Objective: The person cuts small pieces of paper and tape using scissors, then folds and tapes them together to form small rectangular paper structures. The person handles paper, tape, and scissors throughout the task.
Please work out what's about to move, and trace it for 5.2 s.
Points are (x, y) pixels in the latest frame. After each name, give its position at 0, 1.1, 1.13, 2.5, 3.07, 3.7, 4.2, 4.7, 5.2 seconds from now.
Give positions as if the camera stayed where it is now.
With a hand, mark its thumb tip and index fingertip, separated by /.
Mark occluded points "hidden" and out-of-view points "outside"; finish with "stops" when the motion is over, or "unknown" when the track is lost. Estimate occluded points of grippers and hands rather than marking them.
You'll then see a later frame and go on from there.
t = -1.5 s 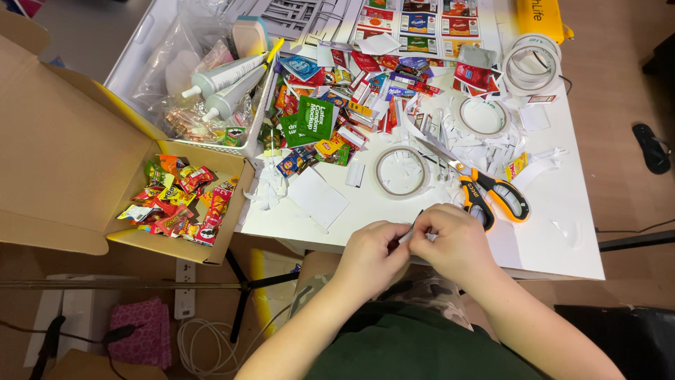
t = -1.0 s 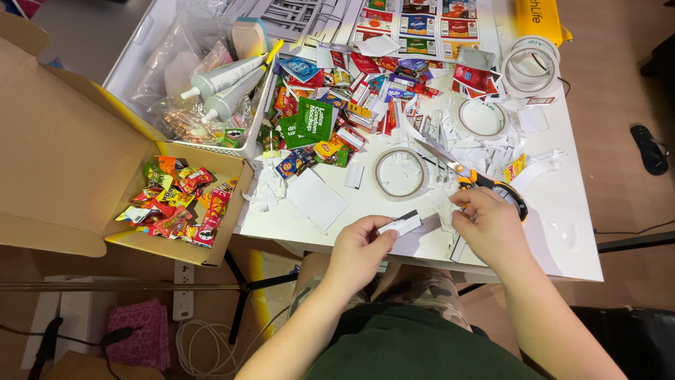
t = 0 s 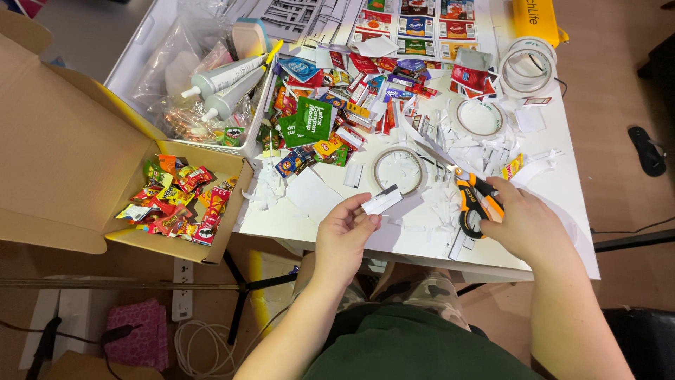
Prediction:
orange and black scissors: (464, 177) (407, 232) (407, 232) (402, 245) (452, 247) (477, 210) stops
black and white paper piece: (383, 199) (359, 178) (359, 178) (359, 189) (359, 197) (381, 208) (389, 211) stops
small white folded paper piece: hidden hidden hidden hidden (346, 212) (359, 216) hidden hidden hidden
left hand: (375, 217)/(370, 196) (354, 198)/(342, 181) (353, 198)/(342, 181) (350, 208)/(353, 179) (356, 208)/(351, 186) (368, 213)/(366, 193) (385, 213)/(384, 206) (381, 212)/(389, 208) (384, 211)/(390, 208)
right hand: (488, 226)/(491, 182) (426, 265)/(417, 237) (425, 265)/(416, 237) (422, 280)/(402, 246) (482, 272)/(461, 247) (515, 226)/(489, 200) (397, 220)/(394, 219) (400, 214)/(396, 219) (400, 214)/(398, 219)

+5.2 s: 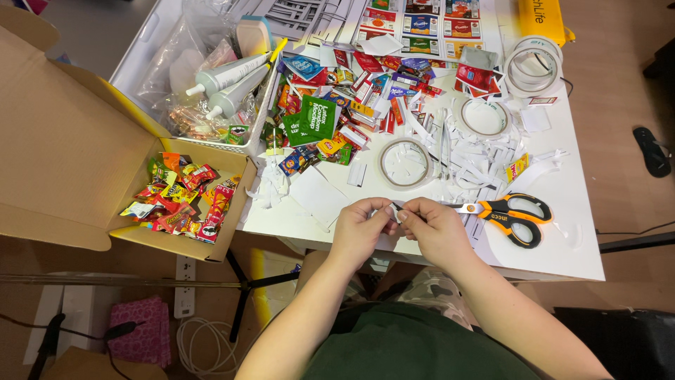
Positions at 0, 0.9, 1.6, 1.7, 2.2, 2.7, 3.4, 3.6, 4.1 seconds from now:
right hand: (403, 214)/(401, 219) (402, 215)/(400, 218) (405, 215)/(401, 218) (405, 215)/(401, 218) (407, 204)/(408, 198) (402, 209)/(400, 206) (404, 211)/(399, 210) stops

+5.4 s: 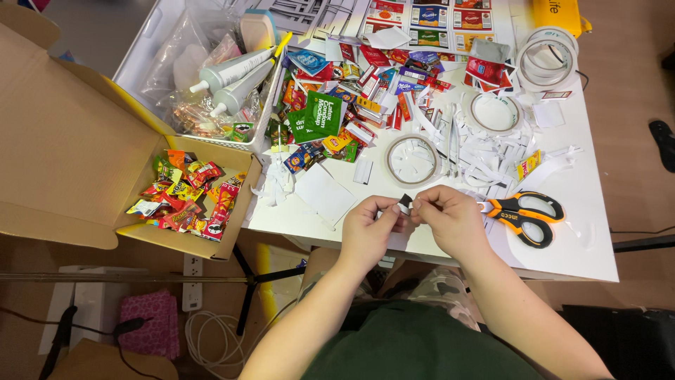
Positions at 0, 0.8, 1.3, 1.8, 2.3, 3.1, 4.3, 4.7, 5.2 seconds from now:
black and white paper piece: (405, 204) (398, 192) (400, 199) (401, 190) (398, 191) (402, 196) (399, 191) (406, 197) (412, 202)
right hand: (417, 204)/(415, 205) (421, 207)/(425, 204) (412, 203)/(409, 201) (408, 196)/(408, 199) (408, 203)/(407, 195) (411, 212)/(407, 207) (408, 205)/(406, 199) (413, 206)/(415, 209) (441, 196)/(442, 198)

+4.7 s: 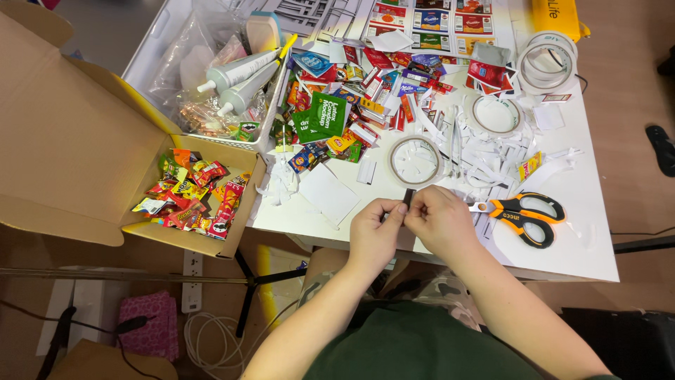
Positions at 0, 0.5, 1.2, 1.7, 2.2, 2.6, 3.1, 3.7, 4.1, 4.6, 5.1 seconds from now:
black and white paper piece: (408, 197) (415, 203) (410, 197) (414, 202) (412, 201) (414, 204) (418, 204) (407, 216) stops
small white folded paper piece: hidden hidden hidden hidden hidden hidden hidden hidden (398, 224) (404, 224) (417, 232)
left hand: (401, 203)/(405, 206) (405, 207)/(409, 212) (403, 203)/(408, 208) (405, 206)/(410, 213) (404, 206)/(407, 211) (405, 210)/(409, 216) (409, 209)/(412, 216) (398, 218)/(395, 212) (366, 199)/(391, 195) (390, 213)/(389, 195) (426, 244)/(410, 224)
right hand: (415, 206)/(417, 209) (443, 196)/(444, 199) (418, 208)/(419, 208) (432, 205)/(434, 207) (426, 206)/(425, 192) (457, 185)/(455, 182) (435, 201)/(435, 200) (450, 200)/(450, 194) (418, 226)/(417, 223) (410, 231)/(408, 230) (421, 228)/(417, 228)

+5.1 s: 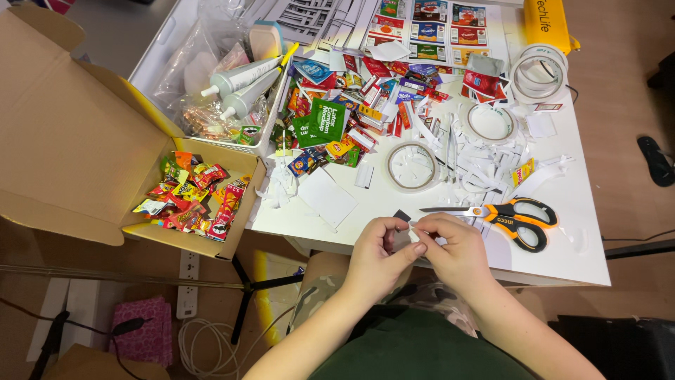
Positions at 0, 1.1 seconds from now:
left hand: (422, 247)/(407, 227) (402, 236)/(404, 242)
right hand: (417, 231)/(414, 231) (408, 248)/(406, 244)

